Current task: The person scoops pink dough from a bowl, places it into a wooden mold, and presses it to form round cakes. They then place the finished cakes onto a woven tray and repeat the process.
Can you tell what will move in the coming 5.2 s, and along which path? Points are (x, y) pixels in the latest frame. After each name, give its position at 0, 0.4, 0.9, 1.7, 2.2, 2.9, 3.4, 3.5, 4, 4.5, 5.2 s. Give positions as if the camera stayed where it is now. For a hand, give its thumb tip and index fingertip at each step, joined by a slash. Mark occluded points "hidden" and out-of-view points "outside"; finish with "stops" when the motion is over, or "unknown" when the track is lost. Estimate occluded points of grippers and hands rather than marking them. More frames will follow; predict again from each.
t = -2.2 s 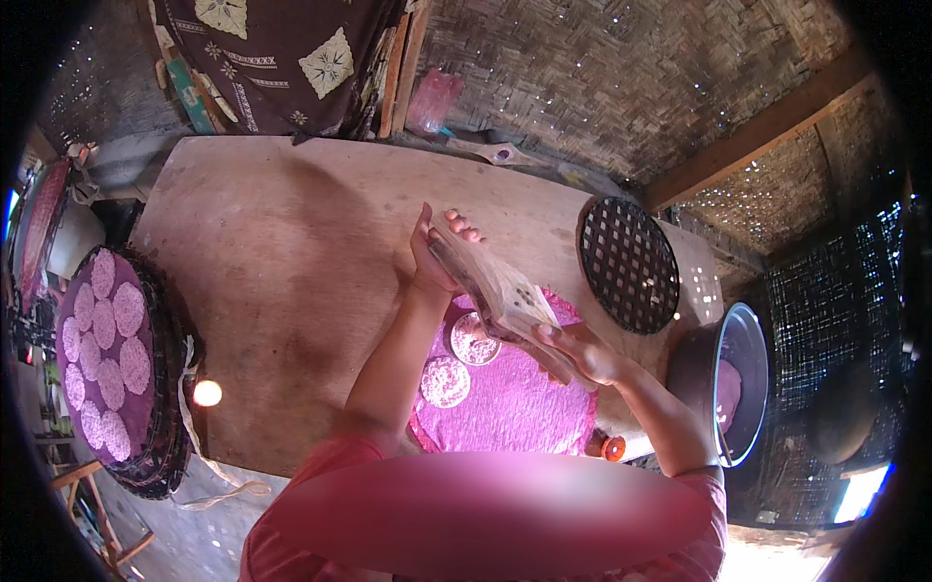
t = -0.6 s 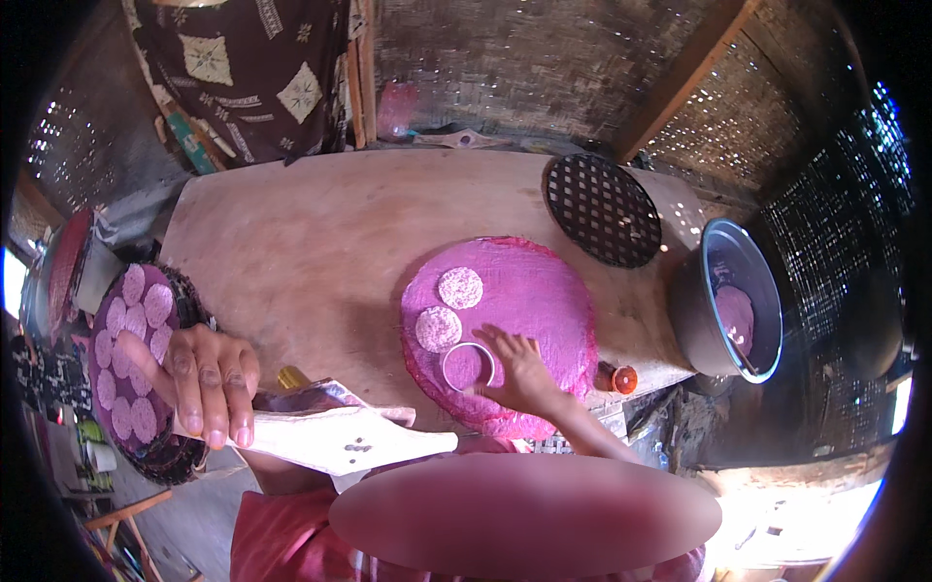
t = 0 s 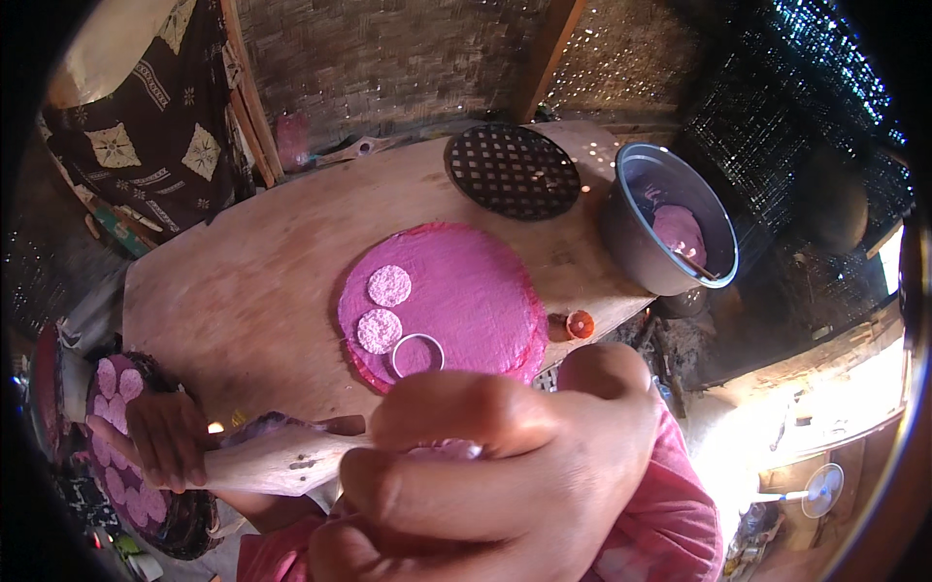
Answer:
wooden press plunger: (296, 460) (361, 438) (249, 439) (427, 307) (412, 301) (411, 323) (406, 325) (395, 324) (303, 405) (315, 379) (424, 260)
wooden press with brass barrel: (277, 426) (286, 413) (344, 380) (416, 338) (407, 328) (399, 342) (356, 367) (345, 373) (281, 411) (293, 389) (415, 287)
ring mold: (418, 358) (418, 358) (418, 358) (418, 358) (418, 358) (418, 358) (418, 358) (418, 358) (421, 359) (435, 309) (424, 314)
left hand: (94, 411)/(159, 480) (90, 393)/(155, 465) (100, 339)/(137, 411) (323, 260)/(344, 265) (316, 256)/(335, 263) (316, 270)/(335, 278) (305, 255)/(326, 274) (270, 246)/(289, 276) (199, 310)/(258, 381) (238, 330)/(293, 332) (302, 212)/(334, 229)
right hand: (334, 552)/(332, 517) outside/(280, 561) (337, 506)/(277, 434) (458, 313)/(459, 359) (444, 307)/(470, 350) (440, 333)/(471, 372) (439, 345)/(459, 369) (442, 322)/(436, 342) (433, 383)/(427, 329) (444, 336)/(438, 279) (445, 248)/(464, 301)

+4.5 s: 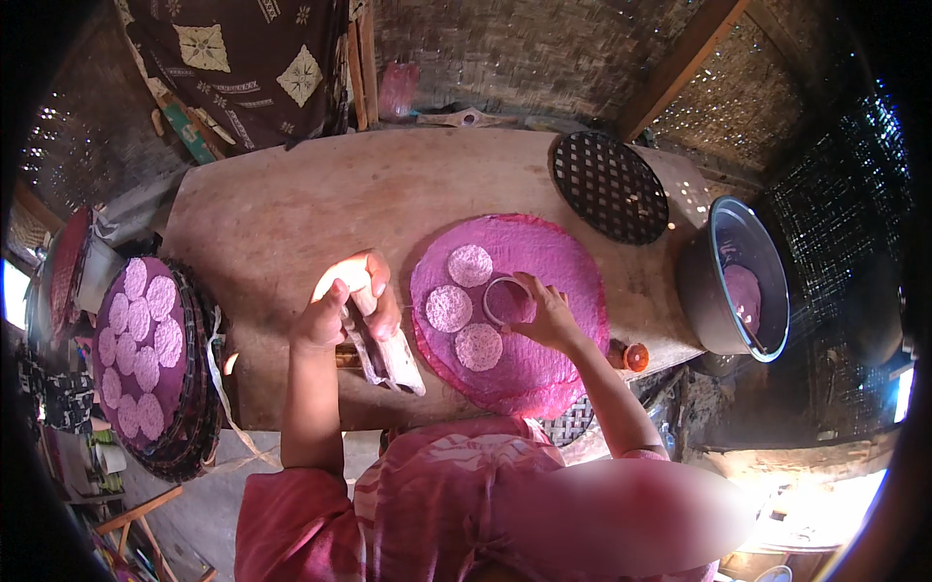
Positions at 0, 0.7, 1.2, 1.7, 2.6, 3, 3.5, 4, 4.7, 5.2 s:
wooden press plunger: (393, 349) (523, 253) (508, 261) (526, 284) (502, 249) (517, 291) (615, 341) (696, 282) (622, 239) (611, 249)
wooden press with brass barrel: (366, 354) (506, 277) (498, 283) (515, 309) hidden hidden (526, 292) (482, 228) (590, 195) (581, 208)
left hand: (322, 276)/(378, 291) (407, 166)/(438, 193) (416, 189)/(435, 215) (440, 216)/(459, 237) (396, 164)/(411, 193) (525, 342)/(538, 301) (564, 339)/(561, 355) (507, 262)/(505, 238) (609, 218)/(617, 205) (600, 232)/(606, 217)
right hand: (508, 330)/(519, 272) (548, 248)/(546, 304) (527, 259)/(542, 304) (551, 281)/(568, 330) (515, 290)/(515, 277) (573, 337)/(568, 312) (637, 306)/(573, 242) (738, 206)/(751, 195) (738, 322)/(737, 323) (731, 296)/(733, 293)

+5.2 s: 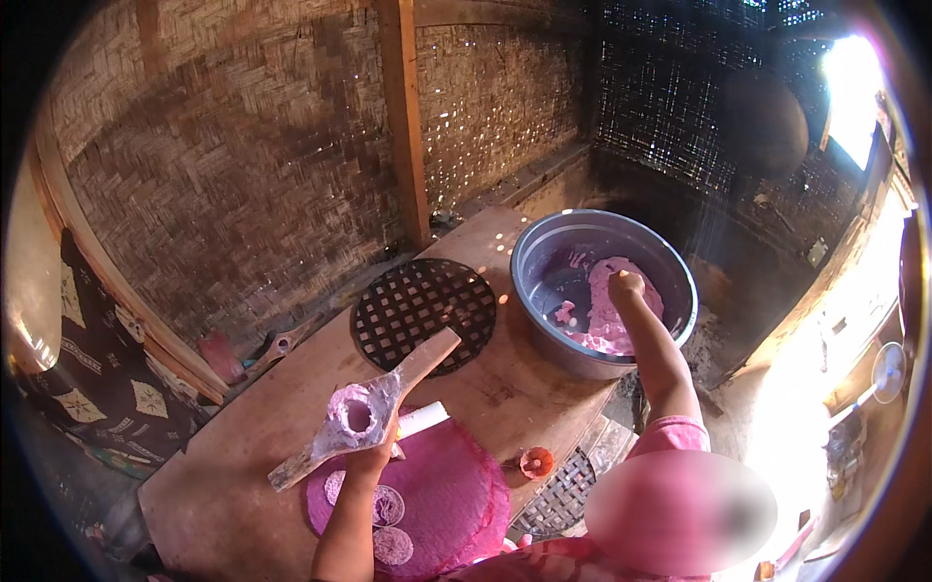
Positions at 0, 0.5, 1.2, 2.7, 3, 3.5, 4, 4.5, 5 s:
wooden press plunger: (415, 422) (390, 419) hidden hidden hidden hidden (394, 494) (352, 494) (541, 392)
wooden press with brass barrel: (361, 413) (323, 391) (339, 431) (271, 398) (302, 386) (273, 404) (259, 422) (355, 514) (478, 416)
wooden spatula: hidden (617, 292) (420, 424) (323, 432) (353, 418) (590, 295) (639, 344) stops
scoop of pink dough: hidden (601, 283) (370, 418) (293, 393) (327, 378) (279, 392) hidden hidden hidden
left hand: (394, 416)/(389, 401) (367, 392)/(355, 372) (356, 435)/(323, 408) (288, 385)/(274, 375) (301, 383)/(287, 373) (290, 406)/(272, 386) (279, 423)/(281, 417) (380, 527)/(372, 506) unknown
right hand: (616, 292)/(617, 285) (636, 317)/(634, 313) (471, 416)/(447, 385) (375, 458)/(354, 424) (384, 433)/(379, 407) (614, 313)/(616, 309) (410, 450)/(356, 506) (389, 559)/(368, 473) (561, 418)/(510, 366)

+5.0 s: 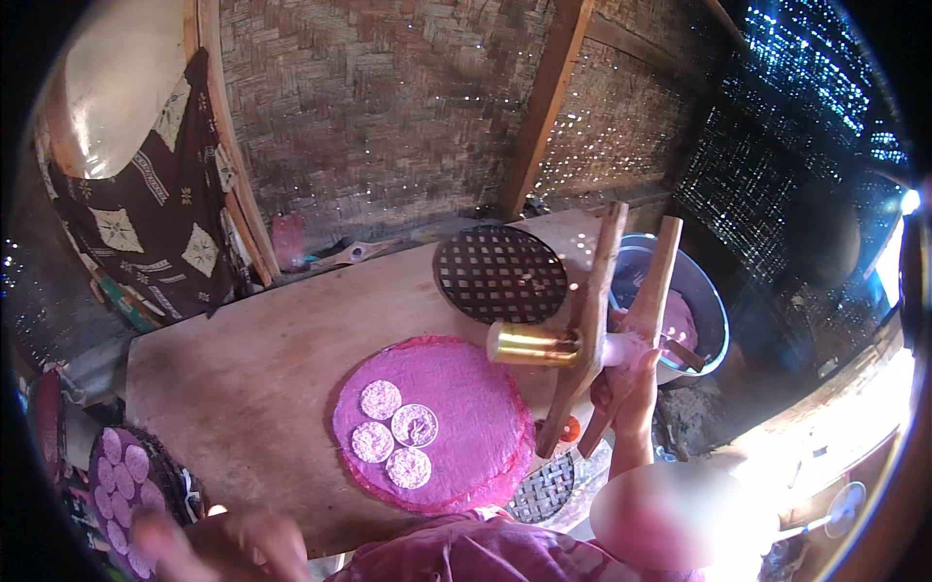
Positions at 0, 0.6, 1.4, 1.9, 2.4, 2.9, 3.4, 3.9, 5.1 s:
wooden press plunger: (638, 338) (644, 349) (644, 356) (540, 382) (491, 410) (439, 383) (429, 375) (426, 388) (316, 485)
wooden press with brass barrel: (582, 345) (599, 350) (598, 352) (488, 419) (436, 440) (424, 408) (417, 398) (414, 406) (293, 453)
ring mold: (415, 425) (415, 425) (415, 425) (415, 425) (415, 425) (415, 425) (415, 425) (415, 425) (430, 377)
right hand: (658, 351)/(611, 318) (671, 356)/(625, 328) (670, 360)/(626, 332) (560, 400)/(521, 372) (540, 407)/(465, 464) (467, 394)/(468, 427) (451, 387)/(461, 419) (458, 375)/(435, 414) (448, 361)/(452, 364)

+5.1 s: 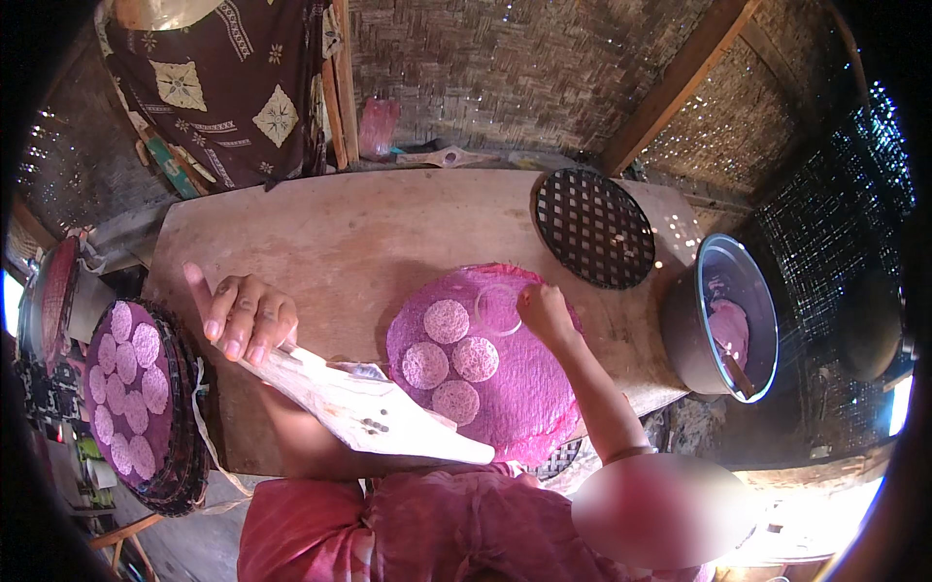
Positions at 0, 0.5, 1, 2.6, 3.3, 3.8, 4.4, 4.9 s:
wooden press plunger: (371, 418) (440, 330) (515, 238) (502, 261) (474, 240) (359, 348) (367, 387) (365, 397)
wooden press with brass barrel: (352, 374) (438, 303) (494, 256) (488, 280) (466, 264) (354, 315) (357, 356) (355, 364)
ring mold: (499, 310) (480, 294) stops
left hand: (187, 267)/(206, 336) (283, 180)/(313, 216) (413, 163)/(438, 171) (420, 193)/(439, 205) (353, 176)/(374, 190) (171, 252)/(221, 311) (168, 303)/(252, 377) (166, 308)/(248, 386)
right hand: (523, 299)/(525, 303) (504, 297)/(496, 294) (548, 242)/(535, 288) (526, 273)/(539, 314) (493, 294)/(487, 274) (479, 268)/(483, 267) (483, 277)/(486, 271) (489, 280)/(494, 276)

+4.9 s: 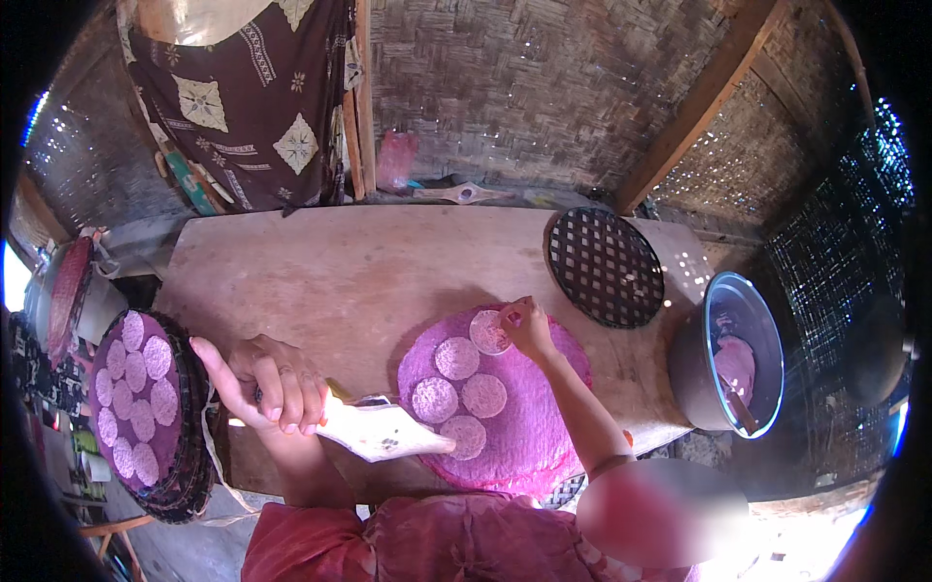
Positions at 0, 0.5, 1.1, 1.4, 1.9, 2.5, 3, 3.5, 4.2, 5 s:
wooden press plunger: (379, 432) (389, 441) (383, 465) (414, 481) (536, 421) (541, 420) (528, 428) (527, 403) (512, 471) (622, 434)
wooden press with brass barrel: (370, 402) (378, 409) (363, 432) (404, 447) (517, 437) (527, 441) (507, 447) (511, 424) (453, 441) (535, 391)
ring mold: (492, 332) (492, 332) (522, 436) (508, 446) stops
left hand: (187, 335)/(266, 415) (189, 339)/(272, 422) (168, 355)/(254, 444) (226, 326)/(292, 430) (428, 315)/(456, 349) (464, 336)/(474, 362) (452, 323)/(455, 350) (434, 308)/(437, 339) (533, 515)/(550, 483) (534, 429)/(517, 408)
right hand: (501, 318)/(506, 314) (488, 356)/(509, 304) (529, 459)/(522, 408) (509, 470)/(506, 418) (561, 426)/(561, 466) (567, 429)/(578, 466) (577, 427)/(534, 458) (524, 446)/(512, 445) (578, 466)/(576, 468) (640, 348)/(652, 333)

